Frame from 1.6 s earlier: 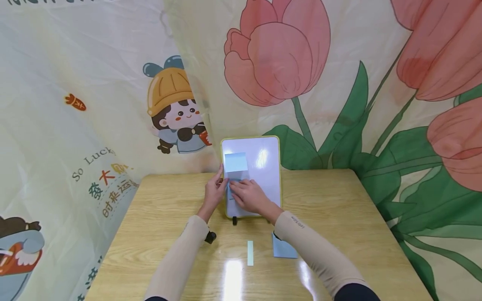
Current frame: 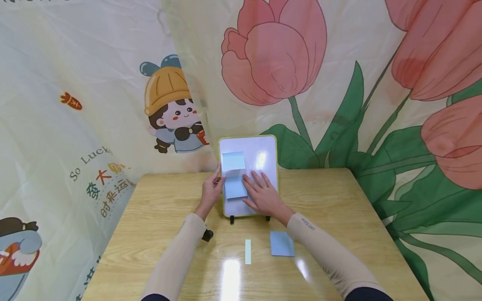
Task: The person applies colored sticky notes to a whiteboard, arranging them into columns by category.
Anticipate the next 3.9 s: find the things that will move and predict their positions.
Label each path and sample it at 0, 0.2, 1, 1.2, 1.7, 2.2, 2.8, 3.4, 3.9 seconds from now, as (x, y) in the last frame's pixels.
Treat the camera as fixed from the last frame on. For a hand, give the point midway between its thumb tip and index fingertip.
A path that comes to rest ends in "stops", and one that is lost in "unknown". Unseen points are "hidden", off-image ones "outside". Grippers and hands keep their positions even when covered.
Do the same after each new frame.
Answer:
left hand: (221, 170) (221, 170) (220, 170) (220, 170) (218, 176) (210, 199) (209, 208) unknown
right hand: (241, 191) (239, 193) (243, 192) (245, 193) (277, 194) (311, 203) (322, 206) stops

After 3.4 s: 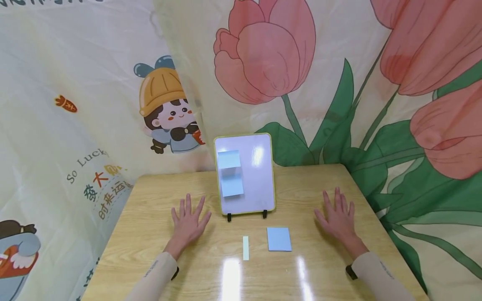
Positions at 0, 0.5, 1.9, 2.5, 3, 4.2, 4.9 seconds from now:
right hand: (320, 201) (318, 201) (247, 223) (239, 254) (241, 254) (243, 250) (242, 241)

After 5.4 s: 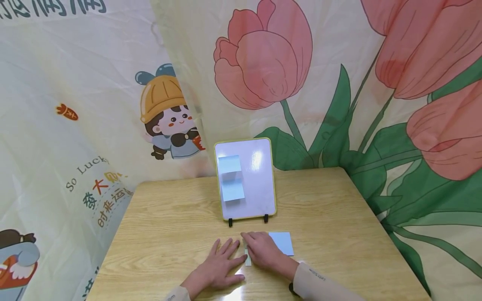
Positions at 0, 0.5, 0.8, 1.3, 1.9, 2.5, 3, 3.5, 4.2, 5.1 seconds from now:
pale green sticky strip: (247, 252) (247, 251) (247, 250) (248, 247) (250, 240) (251, 227) (259, 213) (264, 193) (258, 163) (253, 160)
left hand: (244, 268) (244, 268) (246, 273) (247, 274) (247, 274) (248, 274) (248, 272) (240, 250) (236, 226) (244, 182)
right hand: (243, 242) (242, 244) (243, 245) (247, 243) (251, 235) (252, 224) (260, 210) (266, 190) (262, 161) (255, 163)

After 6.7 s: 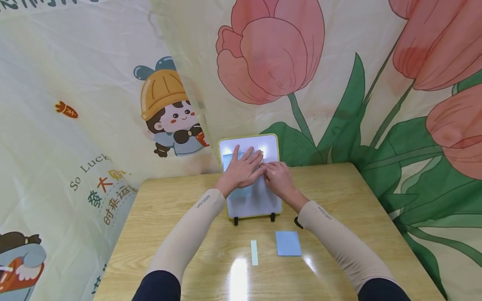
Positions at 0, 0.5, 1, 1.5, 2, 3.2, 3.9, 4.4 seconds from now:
left hand: (263, 162) (262, 162) (262, 163) (262, 166) (263, 165) (234, 196) (206, 226) (212, 233)
right hand: (260, 168) (260, 169) (261, 163) (260, 167) (261, 178) (288, 197) (309, 212) (309, 216)

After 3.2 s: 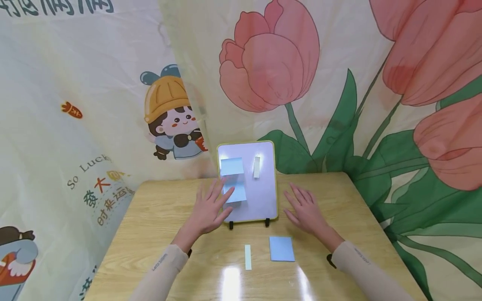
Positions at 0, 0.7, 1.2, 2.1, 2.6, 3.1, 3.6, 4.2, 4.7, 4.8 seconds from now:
left hand: (231, 198) (202, 228) (208, 235) (211, 238) (220, 245) (227, 250) (229, 252) stops
right hand: (284, 202) (303, 217) (303, 221) (286, 221) (246, 252) (244, 265) stops

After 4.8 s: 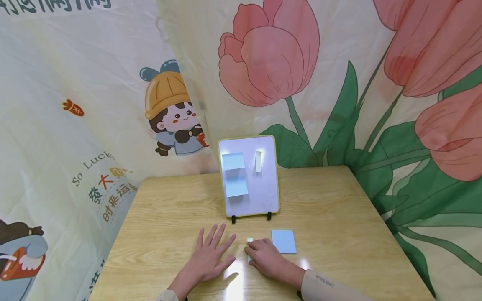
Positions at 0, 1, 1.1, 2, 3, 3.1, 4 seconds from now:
pale green sticky strip: (250, 250) (250, 242) (250, 243) (249, 245) (247, 247) (247, 247) (247, 238)
narrow pale green sticky pad: (250, 252) (250, 242) (250, 243) (249, 245) (247, 254) stops
left hand: (232, 247) (233, 248) (232, 247) (234, 250) (245, 268) stops
right hand: (245, 257) (251, 252) (251, 253) (243, 254) (245, 245) (245, 242) (248, 232)

